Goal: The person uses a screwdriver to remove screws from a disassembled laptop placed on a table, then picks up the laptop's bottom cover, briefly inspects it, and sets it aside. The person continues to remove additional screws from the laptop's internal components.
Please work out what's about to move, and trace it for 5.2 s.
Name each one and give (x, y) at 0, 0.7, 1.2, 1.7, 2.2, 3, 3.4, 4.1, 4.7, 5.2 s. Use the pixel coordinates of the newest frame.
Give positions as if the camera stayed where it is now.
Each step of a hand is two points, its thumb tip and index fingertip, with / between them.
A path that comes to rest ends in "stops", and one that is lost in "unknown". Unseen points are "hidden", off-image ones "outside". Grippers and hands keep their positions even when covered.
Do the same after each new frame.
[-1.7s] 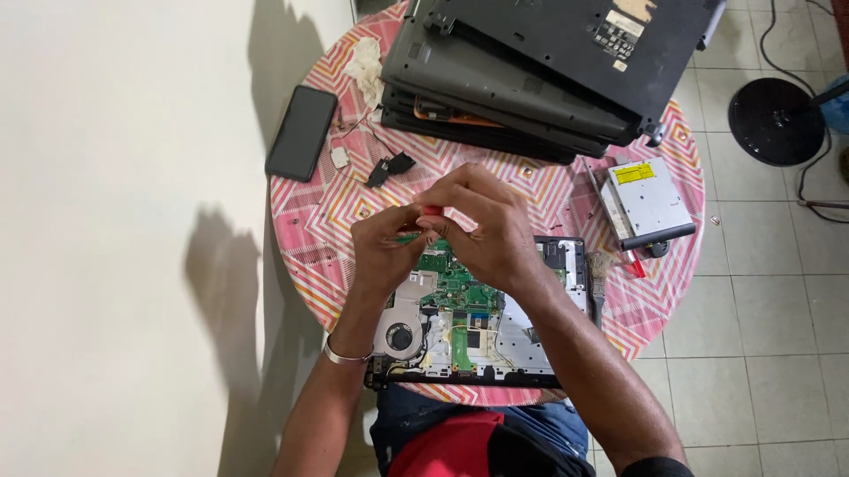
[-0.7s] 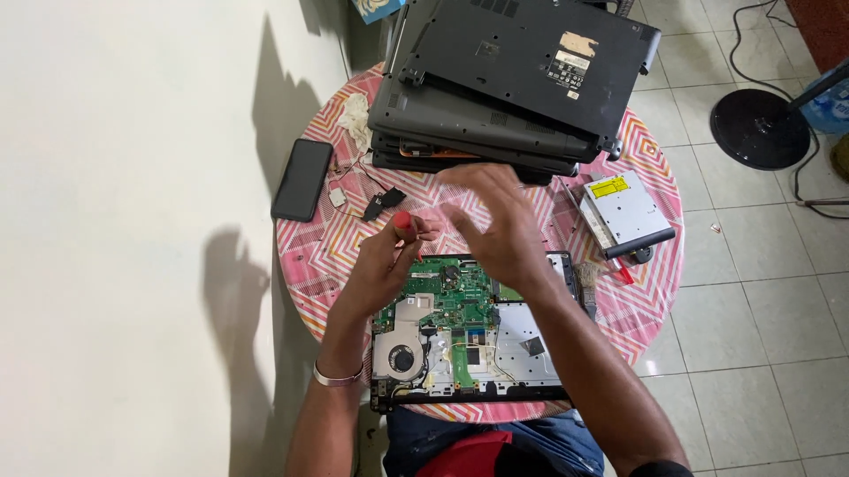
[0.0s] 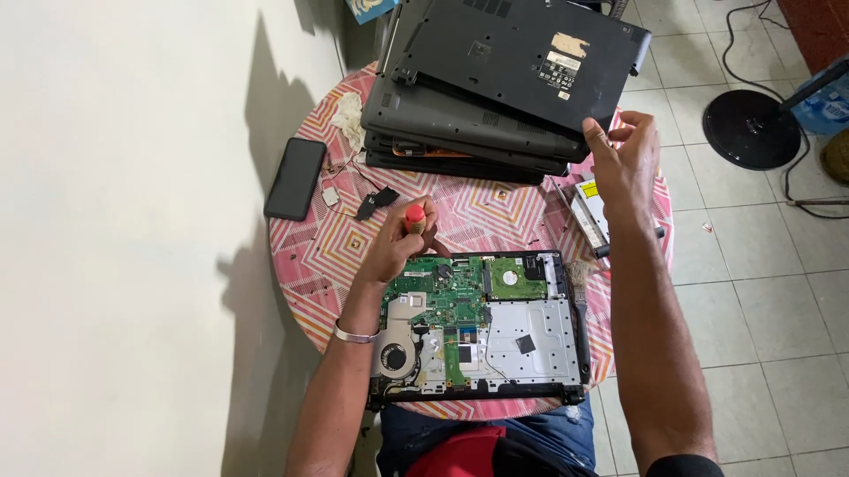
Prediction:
red screwdriver with tan grip: (415, 224) (273, 280) (324, 344) (338, 374) (344, 365) (343, 381) (342, 365) (338, 370) (328, 372) (355, 329)
black laptop bottom cover with stickers: (520, 58) (488, 183) (465, 274) (460, 312) (465, 314) (473, 323) (470, 315) (465, 316) (462, 322) (483, 301)
left hand: (425, 242)/(423, 236) (298, 272)/(303, 263) (334, 334)/(353, 312) (362, 368)/(357, 356) (369, 361)/(358, 355) (370, 383)/(354, 358) (368, 367)/(353, 352) (366, 371)/(351, 362) (357, 376)/(346, 368) (380, 329)/(354, 345)

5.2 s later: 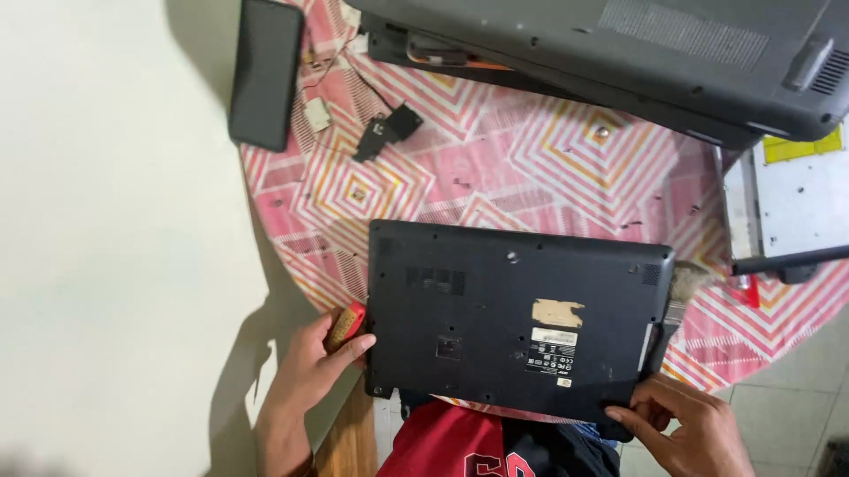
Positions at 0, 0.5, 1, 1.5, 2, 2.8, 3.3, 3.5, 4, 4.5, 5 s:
red screwdriver with tan grip: (341, 331) (325, 349) (311, 373) (341, 462) (241, 438) (270, 418) (307, 330) (378, 305) (422, 347) (399, 316) (393, 311)
black laptop bottom cover with stickers: (507, 325) (468, 349) (439, 383) (727, 351) (672, 102) (667, 126) hidden hidden hidden hidden hidden
left hand: (372, 334)/(340, 350) (358, 351)/(340, 360) (337, 380)/(324, 386) outside/(362, 467) (246, 429)/(275, 409) (260, 405)/(293, 393) (339, 342)/(328, 324) (410, 324)/(391, 306) (446, 351)/(426, 316) (431, 305)/(409, 285) (420, 295)/(402, 277)
right hand: (612, 411)/(640, 420) (605, 407)/(632, 413) (642, 421)/(670, 419) (841, 456)/outside outside (756, 148)/outside (784, 281)/outside (558, 338)/(570, 291) (395, 405)/(390, 350) (383, 365)/(359, 319) (368, 353)/(343, 327)

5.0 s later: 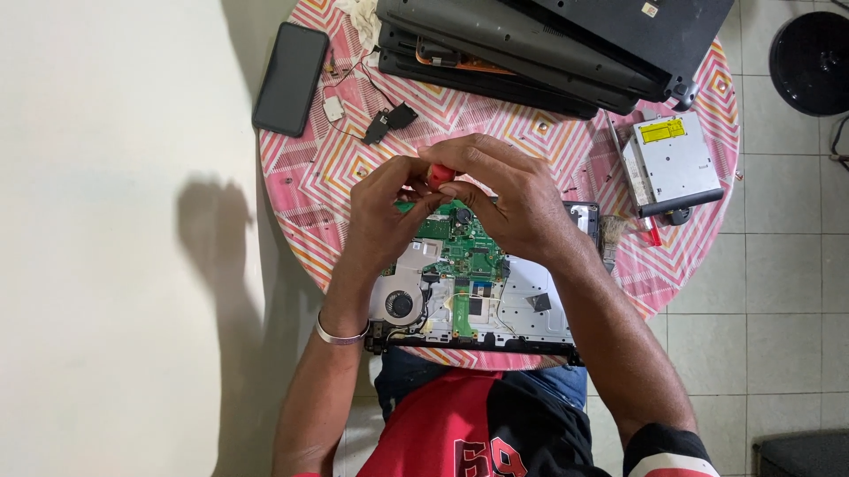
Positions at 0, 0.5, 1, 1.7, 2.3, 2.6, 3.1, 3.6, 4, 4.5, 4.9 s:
red screwdriver with tan grip: (439, 179) (435, 182) (417, 178) (418, 174) (444, 168) (446, 173) (446, 194) (462, 190) (562, 208) (561, 219) (565, 214)
left hand: (447, 192)/(435, 176) (446, 191)/(429, 178) (436, 184)/(426, 176) (433, 183)/(425, 177) (448, 174)/(429, 160) (455, 178)/(439, 161) (465, 199)/(442, 182) (427, 211)/(437, 194) (427, 205)/(429, 206) (419, 213)/(429, 193) (422, 209)/(420, 178)
right hand: (436, 178)/(421, 154) (432, 181)/(414, 161) (414, 182)/(393, 168) (410, 177)/(404, 177) (419, 190)/(411, 146) (442, 188)/(422, 157) (448, 219)/(427, 186) (489, 203)/(477, 185) (604, 208)/(608, 184) (606, 221)/(608, 202) (609, 218)/(611, 202)

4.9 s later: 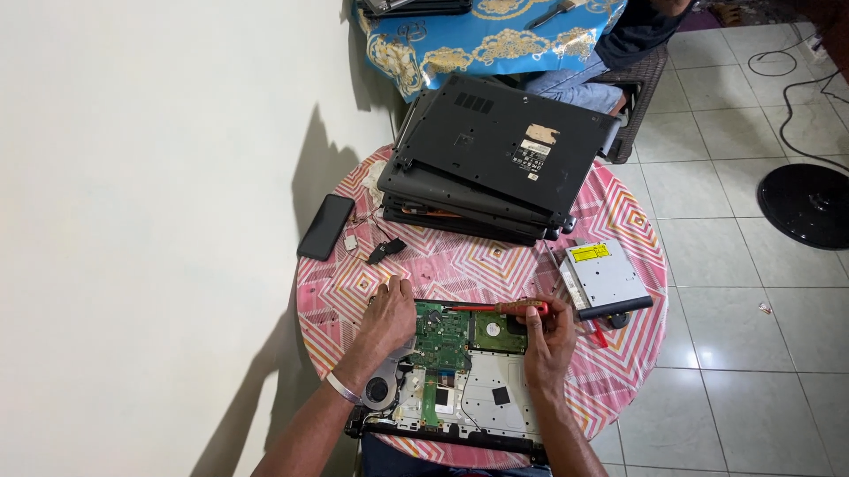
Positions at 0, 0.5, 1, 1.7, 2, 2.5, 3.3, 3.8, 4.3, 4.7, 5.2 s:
red screwdriver with tan grip: (501, 307) (453, 292) (396, 281) (394, 281) (383, 281) (383, 274) (385, 272) (377, 284) (384, 279) (390, 276) (430, 268)
left hand: (406, 310)/(406, 287) (395, 298)/(402, 294) (399, 299)/(401, 289) (402, 301)/(403, 291) (403, 296)/(400, 287) (402, 288)/(397, 272) (402, 286)/(392, 272) (400, 288)/(391, 281) (409, 283)/(390, 279) (411, 282)/(393, 273) (404, 305)/(407, 302)
right hand: (533, 310)/(537, 299) (475, 288)/(482, 271) (383, 280)/(378, 263) (376, 282)/(368, 270) (369, 279)/(360, 277) (369, 278)/(348, 267) (371, 275)/(364, 264) (366, 287)/(348, 275) (364, 295)/(362, 265) (373, 290)/(364, 262) (448, 271)/(437, 254)

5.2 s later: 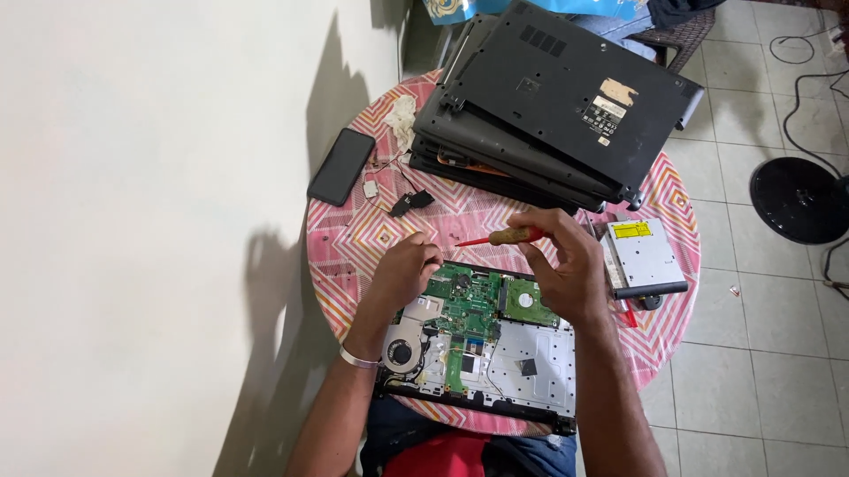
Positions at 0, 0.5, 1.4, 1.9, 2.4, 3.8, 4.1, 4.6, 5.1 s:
red screwdriver with tan grip: (501, 237) (529, 261) (553, 280) (552, 278) (555, 283) (411, 240) (402, 240) (385, 238) (389, 235)
left hand: (437, 267)/(440, 264) (434, 266)/(430, 263) (444, 263)/(432, 268) (440, 265)/(435, 261) (447, 257)/(439, 246) (378, 256)/(392, 245) (386, 254)/(399, 248) (391, 251)/(393, 232) (406, 241)/(389, 233)
right hand: (520, 242)/(514, 222) (562, 264)/(577, 245) (591, 286)/(607, 280) (590, 286)/(606, 280) (590, 293)/(601, 286) (408, 239)/(404, 224) (392, 238)/(386, 226) (385, 235)/(372, 233) (371, 240)/(369, 228)

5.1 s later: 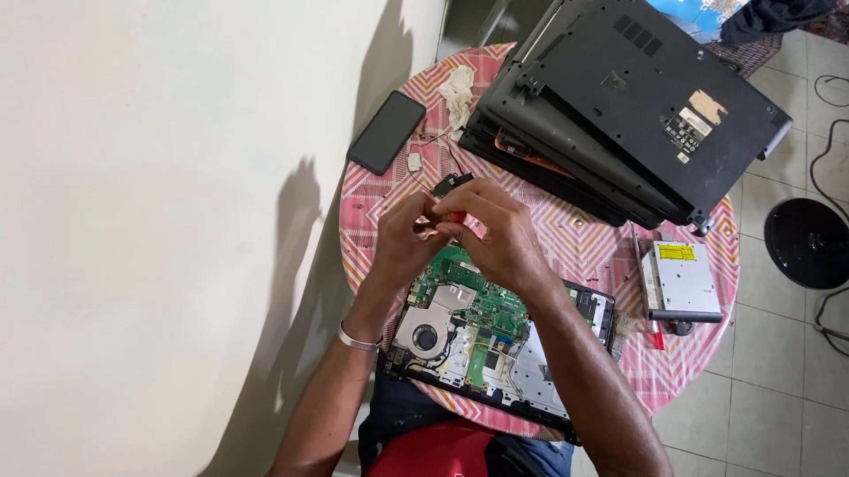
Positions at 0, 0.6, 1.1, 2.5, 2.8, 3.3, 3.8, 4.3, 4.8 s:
red screwdriver with tan grip: (448, 219) (440, 215) (441, 220) (463, 203) (458, 205) (461, 209) (450, 208) (471, 211) (551, 243)
left hand: (459, 227)/(443, 216) (452, 220)/(438, 214) (447, 229)/(445, 213) (460, 214)/(456, 204) (454, 219)/(455, 198) (464, 213)/(457, 207) (453, 222)/(458, 196) (457, 232)/(453, 206) (435, 242)/(430, 239)
right hand: (436, 223)/(436, 209) (430, 225)/(429, 211) (442, 220)/(430, 211) (444, 213)/(445, 189) (456, 215)/(443, 194) (449, 220)/(446, 195) (456, 219)/(448, 195) (473, 215)/(461, 200) (568, 237)/(575, 216)

